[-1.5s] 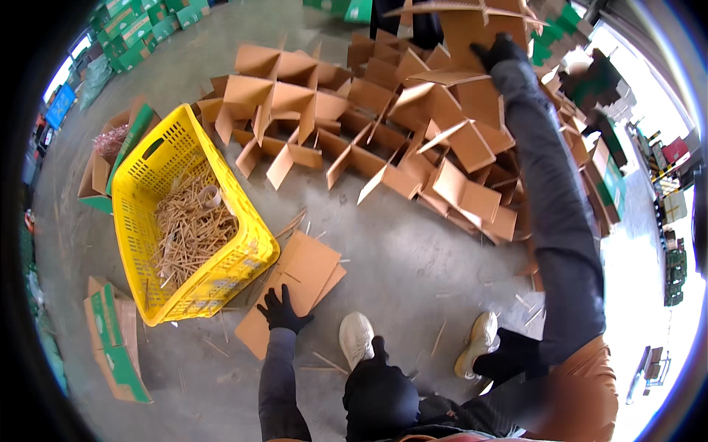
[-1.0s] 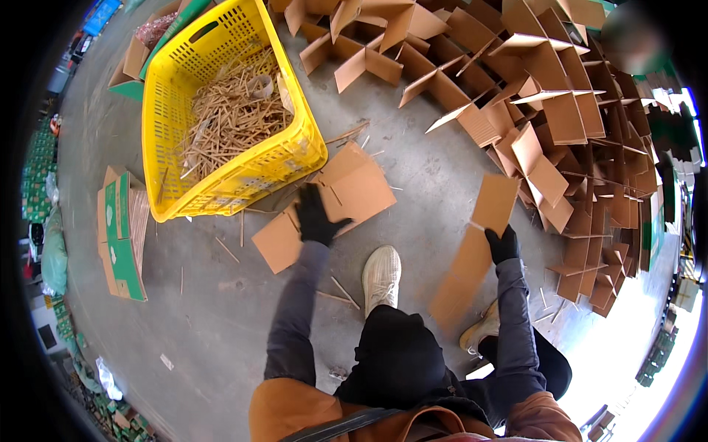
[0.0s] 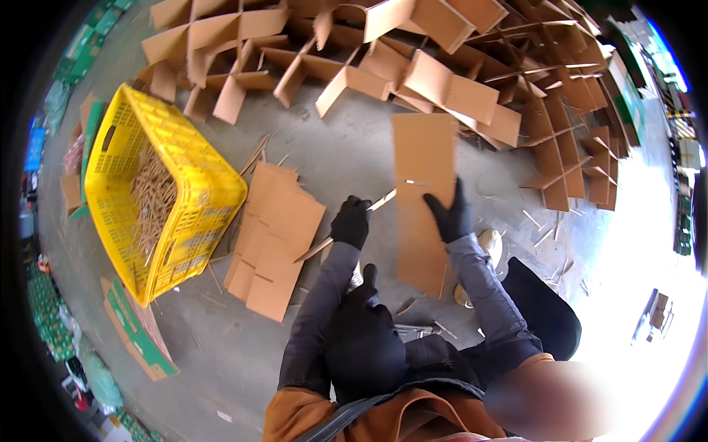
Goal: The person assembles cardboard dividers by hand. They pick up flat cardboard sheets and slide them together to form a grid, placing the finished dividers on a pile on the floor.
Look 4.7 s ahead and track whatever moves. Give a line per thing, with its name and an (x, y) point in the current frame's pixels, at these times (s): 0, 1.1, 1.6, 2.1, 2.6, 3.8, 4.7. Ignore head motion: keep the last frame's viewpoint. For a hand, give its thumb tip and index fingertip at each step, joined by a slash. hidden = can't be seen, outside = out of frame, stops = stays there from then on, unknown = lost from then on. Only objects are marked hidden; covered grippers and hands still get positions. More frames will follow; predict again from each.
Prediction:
slotted cardboard sheet: (424, 199) (410, 211) (401, 215) (477, 184) (421, 193) (440, 180) (440, 180)
slotted cardboard sheet: (345, 227) (376, 214) (379, 218) (454, 139) (397, 175) (405, 184) (404, 184)
slotted cardboard sheet: (282, 252) (282, 252) (282, 252) (341, 212) (395, 228) (410, 229) (413, 231)
slotted cardboard sheet: hidden hidden hidden hidden (273, 237) (440, 209) (423, 206)
left hand: (368, 211)/(368, 204) (382, 215)/(389, 205) (372, 221)/(369, 207) (337, 210)/(336, 202) (419, 231)/(421, 226) (398, 216)/(398, 186) (396, 221)/(395, 189)
right hand: (428, 195)/(451, 169) (416, 206)/(424, 179) (408, 218)/(412, 186) (466, 226)/(480, 220) (425, 237)/(433, 236) (449, 198)/(460, 186) (422, 192)/(436, 188)

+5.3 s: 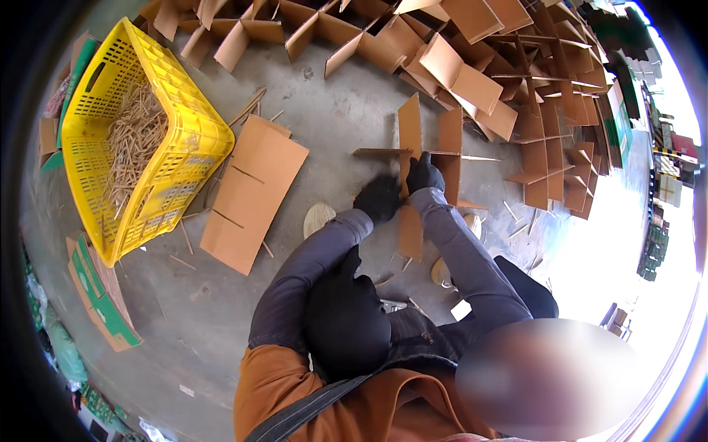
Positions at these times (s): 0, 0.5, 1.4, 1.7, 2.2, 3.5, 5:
slotted cardboard sheet: (449, 164) (449, 164) (441, 122) (645, 79) hidden hidden hidden
slotted cardboard sheet: (426, 154) (426, 154) (385, 109) hidden hidden hidden hidden
slotted cardboard sheet: (407, 199) (396, 195) (354, 190) hidden hidden hidden hidden
slotted cardboard sheet: (410, 175) (398, 168) (382, 146) (641, 47) hidden hidden hidden
slotted cardboard sheet: (254, 199) (254, 199) (256, 189) (288, 169) (407, 186) (422, 196) (419, 177)
slotted cardboard sheet: hidden hidden hidden hidden (240, 190) (381, 185) (404, 153)
slotted cardboard sheet: hidden hidden hidden hidden hidden (288, 161) (396, 204)
left hand: (399, 197)/(399, 183) (390, 206)/(389, 198) (280, 214)/(249, 185) (318, 194)/(283, 161) (273, 189)/(238, 171) (382, 186)/(386, 180) (401, 210)/(404, 207)
right hand: (411, 161)/(423, 161) (397, 159)/(410, 158) (402, 134)/(411, 136) (627, 32)/(638, 38) (412, 184)/(417, 178) (421, 195)/(426, 189) (413, 220)/(418, 225)

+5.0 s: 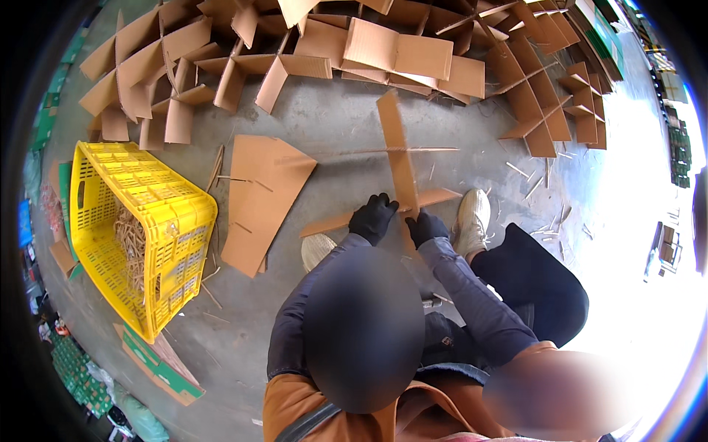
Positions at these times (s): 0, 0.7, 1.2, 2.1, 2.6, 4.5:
slotted cardboard sheet: (400, 171) (428, 165) (428, 165) (428, 165) (428, 165) hidden
slotted cardboard sheet: (376, 151) (396, 152) (373, 156) (380, 164) (380, 156) hidden
slotted cardboard sheet: (378, 212) (418, 207) (390, 217) (396, 218) (393, 213) hidden
slotted cardboard sheet: (265, 204) (257, 183) (409, 175) (399, 190) (401, 180) hidden
slotted cardboard sheet: hidden hidden (259, 206) (259, 206) (259, 206) (269, 193)
left hand: (391, 213)/(394, 208) (293, 218)/(245, 194) (385, 224)/(369, 162) (385, 223)/(372, 176) (387, 220)/(371, 175) (277, 192)/(255, 187)
right hand: (410, 217)/(419, 219) (362, 204)/(376, 183) (418, 157)/(432, 149) (394, 176)/(406, 170) (398, 176)/(411, 171) (336, 171)/(348, 180)

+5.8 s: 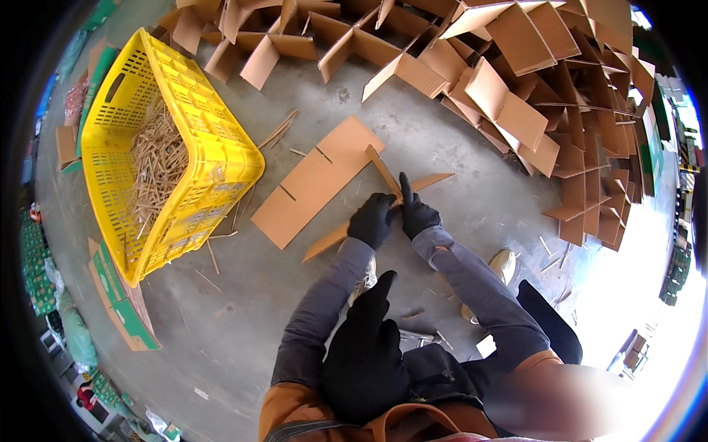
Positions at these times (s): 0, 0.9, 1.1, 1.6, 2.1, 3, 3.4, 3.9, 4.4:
slotted cardboard sheet: (400, 197) (488, 184) (474, 184) (456, 184) (475, 208) stops
slotted cardboard sheet: (376, 213) (463, 150) (461, 161) (454, 170) (558, 298) stops
slotted cardboard sheet: (317, 180) (403, 215) (429, 221) (432, 222) (445, 224) (466, 226) stops
stack of slotted cardboard sheets: hidden hidden hidden hidden (506, 350) (500, 342) (510, 343) (598, 323) (617, 228)
left hand: (386, 208)/(386, 198) (435, 214)/(440, 210) (441, 223)/(447, 217) (445, 223)/(447, 217) (566, 262)/(575, 247) (561, 388)/(569, 379) (571, 347)/(571, 337) (586, 310)/(583, 291) (535, 339)/(583, 263)
right hand: (403, 211)/(406, 176) (481, 227)/(489, 221) (466, 229)/(474, 226) (448, 225)/(453, 231) (541, 344)/(534, 345) (503, 330)/(491, 320) (505, 340)/(501, 325) (575, 333)/(575, 319) (613, 297)/(628, 244)

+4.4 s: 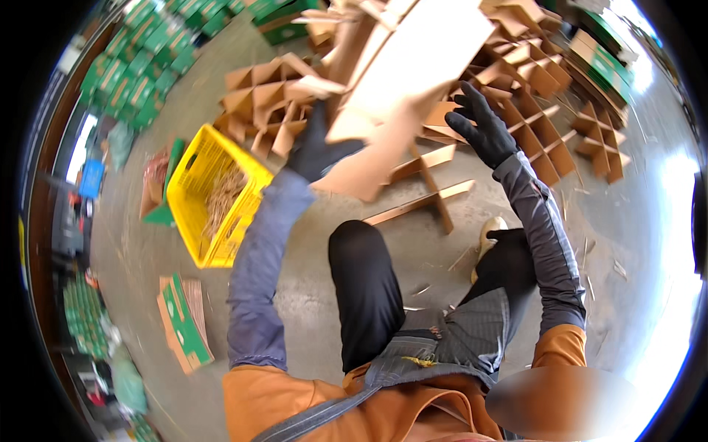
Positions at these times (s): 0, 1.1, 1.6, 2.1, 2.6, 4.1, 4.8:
slotted cardboard sheet: (409, 169) (409, 169) (409, 169) (409, 169) (409, 169) (409, 169) (433, 176)
slotted cardboard sheet: (420, 203) (420, 203) (420, 203) (420, 203) (420, 203) (420, 203) (463, 192)
stack of slotted cardboard sheets: (393, 94) (300, 217) (309, 222) (307, 219) (307, 218) (300, 203) (300, 203)
bunch of cardboard scraps: hidden (291, 235) (322, 204) (302, 218) (209, 185) hidden hidden
slotted cardboard sheet: hidden hidden hidden hidden hidden (363, 161) (434, 207)
left hand: (364, 152)/(340, 109) (312, 253)/(294, 251) (319, 252)/(302, 249) (320, 249)/(303, 246) (318, 250)/(300, 247) (336, 194)/(335, 189) (417, 226)/(402, 196)
right hand: (449, 123)/(459, 99) (291, 237)/(300, 242) (318, 203)/(318, 194) (299, 219)/(303, 216) (210, 184)/(207, 163) (410, 200)/(415, 180) (421, 191)/(425, 182)

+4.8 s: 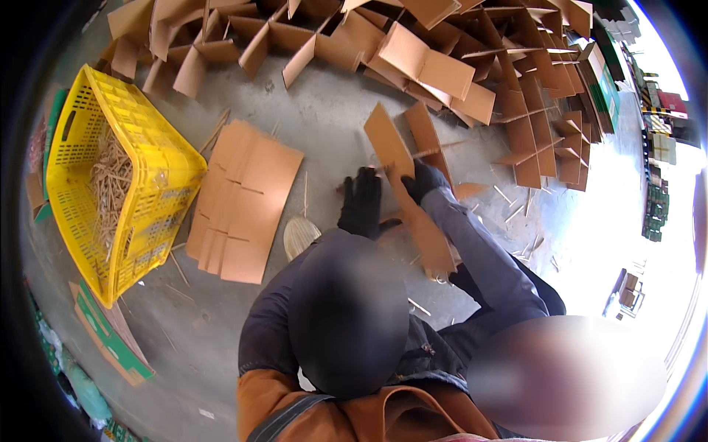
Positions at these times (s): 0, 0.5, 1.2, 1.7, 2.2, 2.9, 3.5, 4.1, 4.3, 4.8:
slotted cardboard sheet: (429, 152) (429, 152) (429, 152) (608, 56) hidden hidden hidden hidden hidden hidden
slotted cardboard sheet: (420, 155) (403, 160) (404, 160) (575, 4) hidden hidden hidden hidden hidden hidden
slotted cardboard sheet: (459, 193) (403, 216) (394, 217) (496, 54) hidden hidden hidden hidden hidden hidden
slotted cardboard sheet: (409, 190) (404, 187) (394, 187) (539, 47) hidden hidden hidden hidden hidden hidden
slotted cardboard sheet: (261, 210) (261, 210) (261, 210) (243, 213) (257, 201) (404, 186) (375, 195) (424, 165) (429, 161) (419, 165)
slotted cardboard sheet: hidden hidden hidden hidden hidden (275, 202) (339, 192) (393, 141) (399, 127) (379, 134)
slotted cardboard sheet: hidden hidden hidden hidden hidden hidden (244, 202) (255, 194) (285, 176) (358, 201)
left hand: (395, 224)/(380, 181) (388, 229)/(386, 217) (391, 227)/(380, 186) (263, 232)/(218, 216) (286, 215)/(247, 195) (271, 202)/(258, 192) (351, 187)/(357, 178) (254, 213)/(222, 192) (275, 190)/(262, 180) (383, 200)/(385, 196)
right hand: (408, 180)/(412, 165) (399, 183)/(410, 175) (386, 177)/(396, 170) (572, 33)/(576, 28) (318, 179)/(331, 173) (403, 178)/(414, 165) (373, 186)/(384, 152) (412, 197)/(446, 177) (427, 198)/(439, 194) (429, 209)/(446, 184)

